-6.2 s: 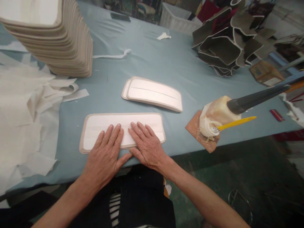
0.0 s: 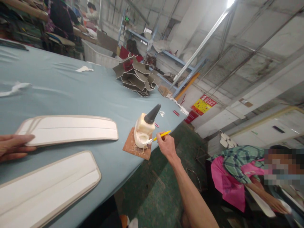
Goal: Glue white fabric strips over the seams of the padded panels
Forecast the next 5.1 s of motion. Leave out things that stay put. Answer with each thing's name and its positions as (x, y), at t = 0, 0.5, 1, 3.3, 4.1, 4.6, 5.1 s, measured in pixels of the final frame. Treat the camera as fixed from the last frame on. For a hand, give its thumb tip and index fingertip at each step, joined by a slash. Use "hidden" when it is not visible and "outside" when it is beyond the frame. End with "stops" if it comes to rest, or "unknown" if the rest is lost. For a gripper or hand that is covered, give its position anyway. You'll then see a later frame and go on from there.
yellow-handled glue brush: (158, 137) (161, 137) (166, 138) (126, 125) (128, 131) (95, 126) (107, 128)
white padded panel with beige trim: hidden (76, 129) (80, 131) (82, 130) (53, 94) (32, 117) outside
right hand: (158, 133)/(157, 139) (159, 134)/(158, 141) (160, 135)/(162, 140) (121, 123)/(121, 129) (134, 125)/(127, 128) (103, 120)/(100, 128) (83, 145)/(90, 154)

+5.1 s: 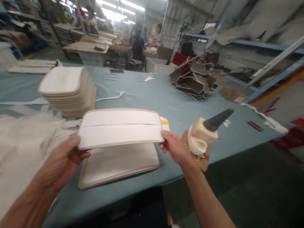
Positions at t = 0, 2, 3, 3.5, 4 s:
white padded panel with beige trim: (122, 126) (118, 149) (128, 160) stops
left hand: (87, 139)/(87, 137) (66, 167)/(66, 171) (37, 207)/(49, 201) (19, 208)/(33, 200) (14, 207)/(30, 200)
right hand: (159, 130)/(159, 139) (156, 150)/(160, 145) unknown

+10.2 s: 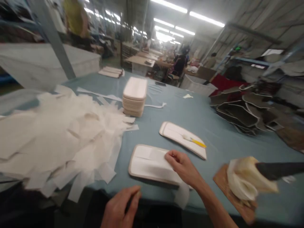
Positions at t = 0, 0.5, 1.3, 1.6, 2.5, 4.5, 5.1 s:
white fabric strip: (182, 183) (164, 170) (153, 162) (153, 162) (157, 161) (174, 163) (174, 163)
right hand: (166, 156)/(169, 165) (154, 158)/(159, 166) (148, 157)/(156, 165) (148, 156)/(155, 165) (148, 156)/(153, 163) (191, 165)/(193, 170) (191, 166)/(195, 171)

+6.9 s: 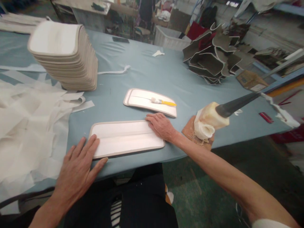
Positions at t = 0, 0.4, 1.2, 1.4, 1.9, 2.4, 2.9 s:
left hand: (102, 160)/(99, 140) (103, 160)/(99, 140) (130, 121)/(130, 111) (128, 122)/(126, 111) (110, 121)/(108, 113) (110, 118)/(109, 111) (142, 110)/(142, 105)
right hand: (148, 124)/(144, 121) (144, 120)/(140, 117) (132, 126)/(125, 123) (134, 127)/(126, 120) (129, 126)/(124, 122) (169, 108)/(168, 103) (166, 104)/(166, 103)

